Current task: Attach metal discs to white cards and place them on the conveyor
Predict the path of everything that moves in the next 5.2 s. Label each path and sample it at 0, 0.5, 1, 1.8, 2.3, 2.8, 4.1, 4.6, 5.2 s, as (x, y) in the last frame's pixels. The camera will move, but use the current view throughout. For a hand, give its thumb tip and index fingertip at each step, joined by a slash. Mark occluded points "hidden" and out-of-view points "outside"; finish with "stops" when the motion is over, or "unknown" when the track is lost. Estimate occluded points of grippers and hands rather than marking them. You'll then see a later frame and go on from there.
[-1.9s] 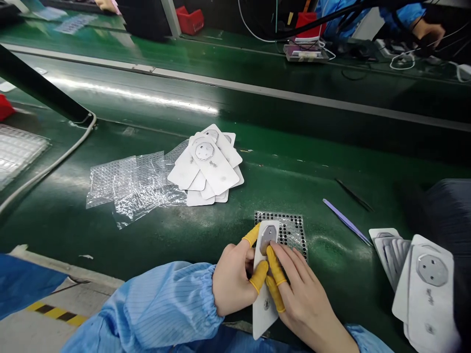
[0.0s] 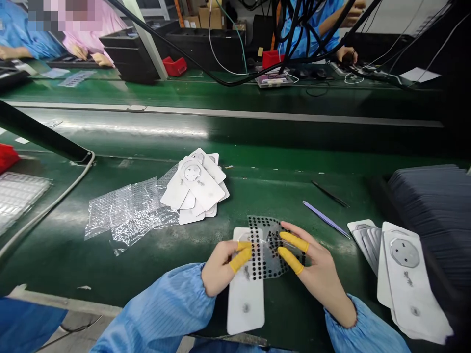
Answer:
white card with metal disc: (247, 281) (253, 290) (254, 293) (216, 229) (258, 285) (260, 289) hidden (415, 278) (415, 278)
white card with metal disc: (200, 184) (200, 184) (200, 184) (200, 184) (200, 184) (200, 184) (200, 184) (199, 186) (172, 206)
clear sheet of black dots: (271, 248) (265, 258) (267, 256) (263, 257) (290, 285) (290, 285) (290, 285) (290, 285) (295, 265)
left hand: (252, 250)/(257, 256) (267, 256)/(268, 259) (265, 261)/(269, 273) (214, 224)/(182, 197) (251, 274)/(253, 275) (252, 278)/(249, 280) (246, 241)/(246, 234) (205, 181)/(186, 159) (171, 187)/(171, 175)
right hand: (286, 249)/(281, 235) (279, 259)/(271, 247) (277, 273)/(264, 260) (270, 252)/(267, 249) (266, 265)/(253, 250) (269, 275)/(247, 258) unknown

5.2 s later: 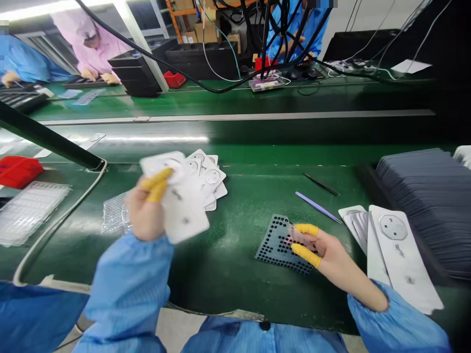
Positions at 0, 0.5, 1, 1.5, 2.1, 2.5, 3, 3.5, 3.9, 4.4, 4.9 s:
white card with metal disc: (175, 197) (253, 263) (252, 260) (238, 231) (256, 256) (253, 254) (249, 254) (248, 259) (247, 256) (251, 259) (247, 251)
clear sheet of black dots: (286, 245) (273, 242) (271, 241) (283, 225) stops
left hand: (173, 180)/(173, 171) (269, 235)/(270, 235) (265, 239)/(271, 238) (237, 223)/(213, 194) (263, 252)/(261, 227) (260, 247)/(259, 226) (256, 247)/(252, 227) (260, 236)/(257, 227) (259, 238)/(258, 227) (260, 241)/(262, 227) (255, 236)/(254, 225)
right hand: (292, 247)/(288, 233) (280, 238)/(274, 229) (271, 238)/(267, 234) (279, 228)/(275, 226) (274, 247)/(264, 247) (268, 254)/(258, 243) (261, 259)/(251, 239) (281, 256)/(262, 239) (269, 250)/(260, 236) (270, 248)/(264, 234) (270, 246)/(272, 236)

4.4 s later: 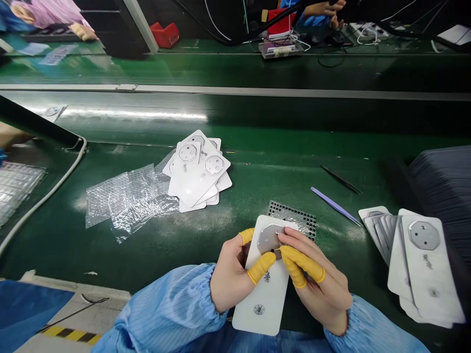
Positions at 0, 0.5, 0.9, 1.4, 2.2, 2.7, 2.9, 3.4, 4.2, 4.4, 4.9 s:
white card with metal disc: (266, 276) (260, 265) (263, 264) (267, 275) (265, 272) (266, 273) (264, 266) (262, 263) (229, 262) stops
purple tweezers: (336, 206) (336, 206) (336, 206) (336, 206) (336, 206) (336, 206) (336, 206) (336, 206) (256, 247) (255, 250) hidden
left hand: (278, 255)/(279, 236) (270, 247)/(268, 231) (273, 247)/(269, 235) (273, 252)/(275, 244) (274, 253)/(276, 250) (272, 251)/(277, 248) (273, 250)/(274, 250) (272, 240)/(266, 239) (222, 255)/(229, 248) (221, 254)/(224, 257) (225, 252)/(233, 243)
right hand: (286, 259)/(284, 249) (286, 257)/(294, 251) (290, 243)/(296, 218) (294, 249)/(300, 222) (293, 253)/(299, 224) (292, 248)/(298, 222) (290, 248)/(298, 223) (284, 241)/(289, 218) (274, 262)/(255, 256) (269, 264)/(250, 258) (266, 260)/(249, 256)

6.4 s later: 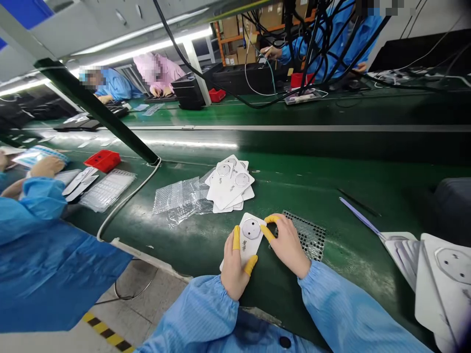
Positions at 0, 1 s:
white card with metal disc: (245, 245) (253, 230)
left hand: (252, 254)/(238, 228) (258, 212)/(258, 204)
right hand: (265, 226)/(264, 223) (313, 232)/(310, 230)

